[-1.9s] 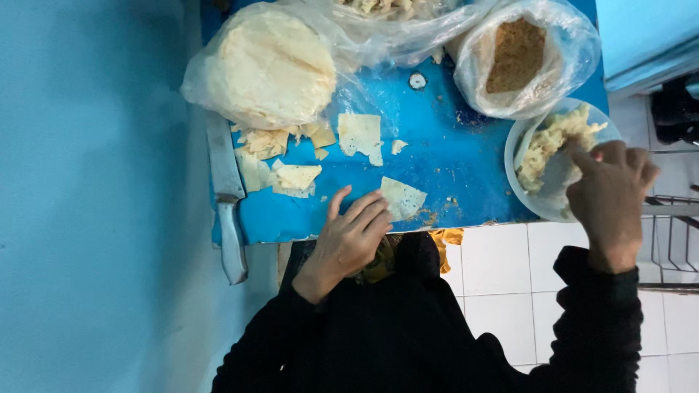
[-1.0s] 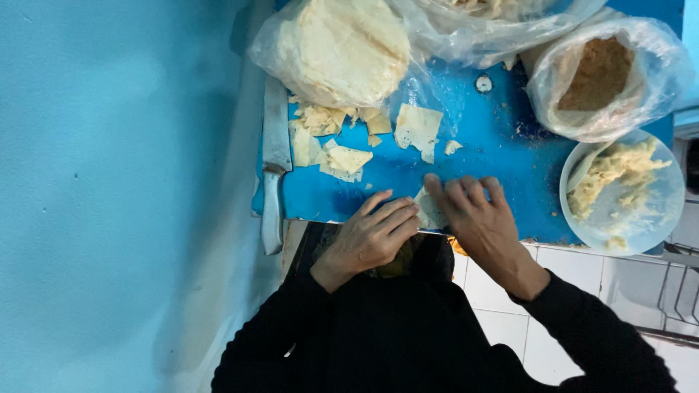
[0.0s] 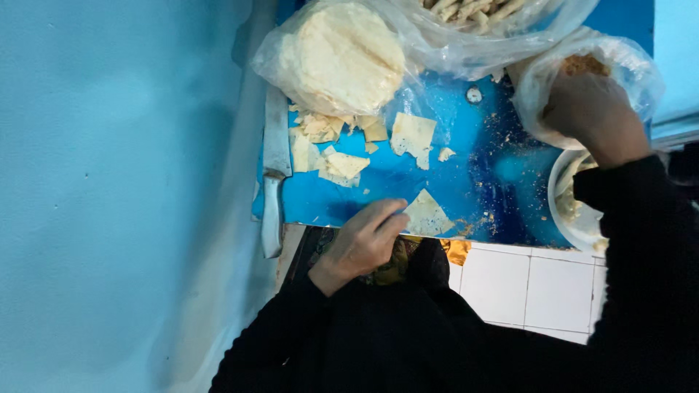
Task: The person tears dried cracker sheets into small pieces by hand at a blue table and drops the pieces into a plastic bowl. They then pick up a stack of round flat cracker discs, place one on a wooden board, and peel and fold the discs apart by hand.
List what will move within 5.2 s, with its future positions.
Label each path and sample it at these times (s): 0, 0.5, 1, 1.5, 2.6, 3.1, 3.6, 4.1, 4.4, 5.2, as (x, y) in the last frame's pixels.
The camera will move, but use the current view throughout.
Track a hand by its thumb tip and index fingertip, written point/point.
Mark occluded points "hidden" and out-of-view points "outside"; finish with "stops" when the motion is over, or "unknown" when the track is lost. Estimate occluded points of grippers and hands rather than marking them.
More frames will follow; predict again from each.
triangular pastry wrapper piece: (427, 215) (427, 215) (427, 215) (422, 213) (429, 204) (425, 204) (423, 197) (422, 198) (424, 190) (420, 187)
left hand: (401, 227)/(406, 218) (411, 218)/(401, 203) (404, 225)/(394, 214) (406, 221)/(396, 216) (423, 232)/(421, 217) (409, 235)/(420, 222) (414, 216)/(421, 207) (416, 216)/(418, 208) (413, 199)/(412, 195) (407, 210)/(412, 201)
right hand: (546, 113)/(553, 101) (557, 96)/(592, 63) (418, 218)/(421, 205) (446, 224)/(453, 209) (439, 223)/(445, 190) (433, 239)/(441, 188) (427, 216)/(435, 176) (434, 216)/(438, 182) (436, 204)/(437, 167) (431, 206)/(426, 174)

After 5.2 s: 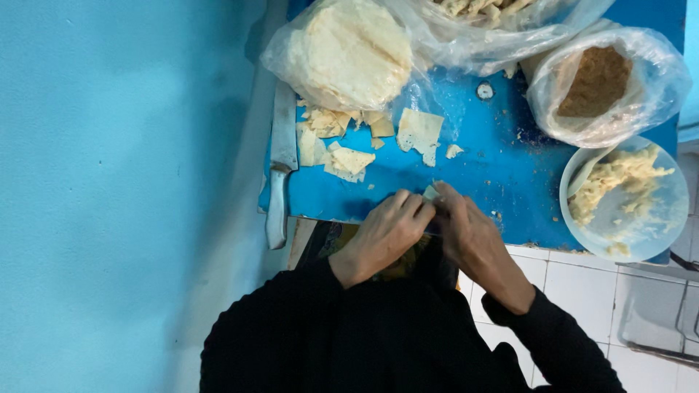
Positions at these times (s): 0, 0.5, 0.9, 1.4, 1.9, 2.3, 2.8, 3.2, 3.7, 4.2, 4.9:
triangular pastry wrapper piece: (431, 194) (433, 206) (431, 199) (429, 190) (456, 197) hidden hidden hidden hidden hidden hidden
square torn wrapper piece: (419, 132) (419, 132) (419, 132) (419, 132) (419, 132) (419, 132) (444, 126) (416, 179) stops
small stack of wrapper pieces: (352, 160) (352, 160) (352, 160) (352, 160) (352, 160) (368, 154) (364, 135) (384, 163) (404, 153) (419, 171) (422, 180)
left hand: (418, 216)/(424, 208) (418, 233)/(423, 214) (432, 232)/(421, 201) (417, 199)/(400, 158) (409, 194)/(407, 167) (374, 163)/(369, 138) (374, 135)/(369, 123) (390, 150)/(405, 157) (414, 162)/(418, 150) (402, 154)/(412, 163) (401, 159)/(423, 167)
right hand: (442, 213)/(438, 182) (448, 223)/(448, 204) (449, 236)/(445, 199) (447, 207)/(447, 167) (469, 197)/(465, 148) (451, 126)/(453, 69) (468, 112)/(469, 72) (409, 146)/(413, 88) (426, 152)/(440, 103) (454, 159)/(455, 121) (455, 174)/(491, 126)

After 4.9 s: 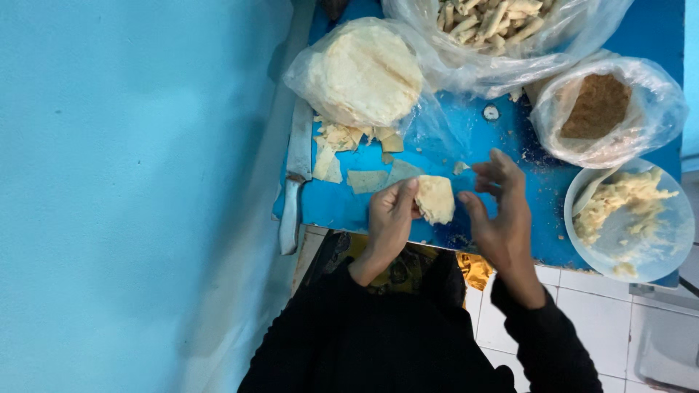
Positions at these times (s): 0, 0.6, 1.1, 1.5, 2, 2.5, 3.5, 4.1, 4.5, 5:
small stack of wrapper pieces: (434, 199) (466, 206) (453, 204) (448, 229) (451, 223) (449, 217) (448, 206) (383, 197) stops
left hand: (413, 181)/(433, 188) (386, 183)/(394, 171) (450, 217)/(451, 189) (439, 212)/(439, 216) (438, 224)/(441, 208) (445, 222)/(444, 197) (441, 216)/(446, 193) (429, 229)/(451, 215) (428, 238)/(445, 224) (437, 258)/(450, 237)
right hand: (464, 195)/(497, 152) (478, 206)/(481, 172) (465, 208)/(481, 172) (461, 219)/(472, 175) (471, 215)/(470, 185) (466, 218)/(476, 184) (457, 219)/(495, 178) (468, 231)/(483, 176) (526, 233)/(529, 196) (639, 253)/(628, 232)

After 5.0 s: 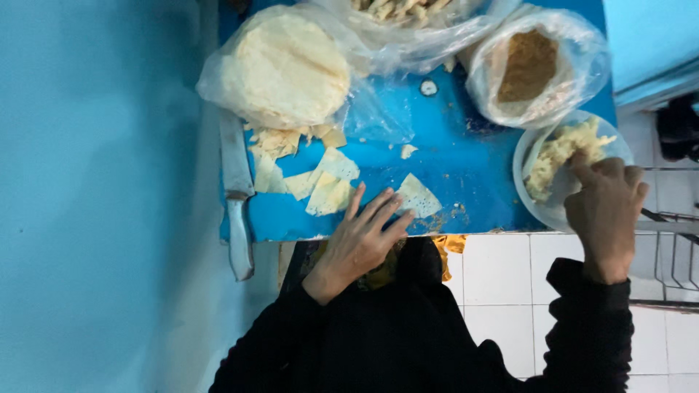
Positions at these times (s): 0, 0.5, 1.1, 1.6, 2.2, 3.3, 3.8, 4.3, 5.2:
small folded wrapper scrap: (333, 135) (333, 135) (333, 135) (335, 130) (392, 177) (316, 136) (321, 144) stops
left hand: (404, 235)/(413, 213) (415, 236)/(418, 210) (419, 228)/(425, 208) (417, 221)/(426, 203) (395, 174)/(394, 157) (327, 165)/(330, 135) (402, 223)/(409, 206) (399, 224)/(408, 208) (406, 229)/(410, 212)
right hand: (587, 191)/(575, 173) (492, 191)/(462, 181) (455, 182)/(450, 168) (368, 136)/(350, 126) (419, 165)/(417, 129) (415, 204)/(387, 143) (410, 206)/(394, 136) (523, 70)/(535, 53) (418, 201)/(424, 185)

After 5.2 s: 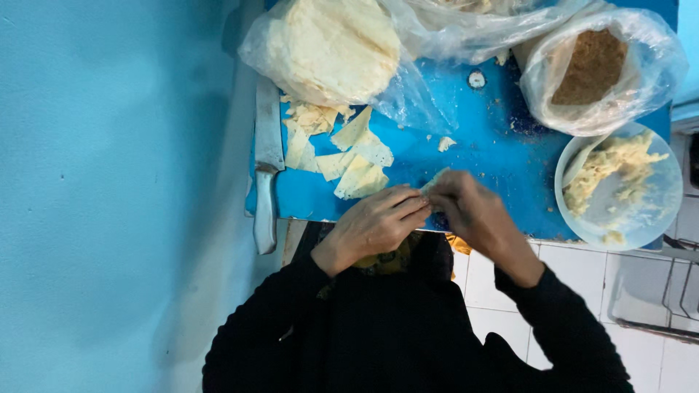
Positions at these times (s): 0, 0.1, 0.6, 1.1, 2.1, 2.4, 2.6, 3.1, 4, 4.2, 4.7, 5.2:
left hand: (422, 225)/(428, 209) (422, 225)/(426, 211) (425, 201)/(411, 186) (427, 201)/(416, 191) (425, 214)/(429, 200) (424, 200)/(425, 196) (428, 193)/(431, 191) (429, 207)/(435, 195) (426, 197)/(432, 189) (430, 197)/(432, 193) (429, 200)/(436, 191) (426, 222)/(429, 200)
right hand: (438, 199)/(446, 183) (446, 208)/(441, 192) (463, 190)/(470, 170) (466, 195)/(469, 163) (448, 204)/(458, 169) (445, 221)/(455, 176) (443, 205)/(448, 174) (449, 194)/(451, 161) (447, 201)/(459, 168) (448, 195)/(458, 158) (449, 195)/(460, 163) (447, 225)/(456, 191)

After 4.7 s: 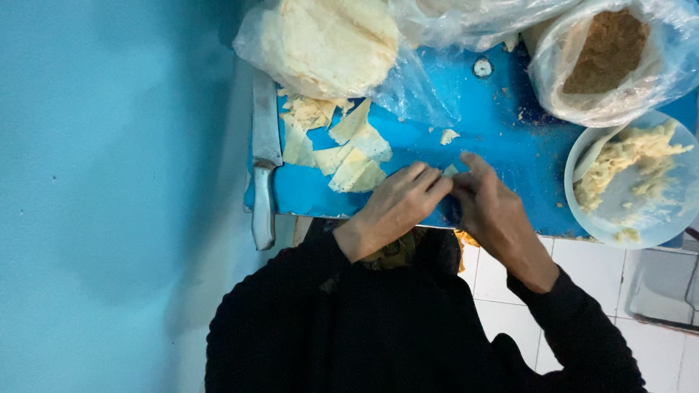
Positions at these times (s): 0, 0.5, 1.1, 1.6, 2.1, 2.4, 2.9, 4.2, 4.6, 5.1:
small stack of wrapper pieces: (356, 172) (356, 172) (356, 172) (356, 172) (361, 172) (358, 171) (377, 188) (465, 184) (452, 186) (372, 154)
thin pastry wrapper piece: hidden hidden hidden hidden hidden hidden hidden hidden (458, 172) (487, 146)
left hand: (435, 194)/(443, 184) (432, 216)/(435, 194) (446, 182)/(430, 126) (349, 174)/(353, 143) (371, 171)/(361, 156) (368, 169)/(365, 165) (379, 170)/(377, 149) (457, 194)/(447, 174) (444, 183)/(434, 167) (367, 167)/(362, 143)
right hand: (457, 188)/(468, 155) (454, 219)/(463, 185) (490, 186)/(498, 128) (467, 182)/(473, 125) (537, 53)/(563, 1) (394, 170)/(397, 117) (392, 180)/(398, 123) (472, 181)/(483, 144) (467, 181)/(482, 144) (494, 170)/(509, 159)

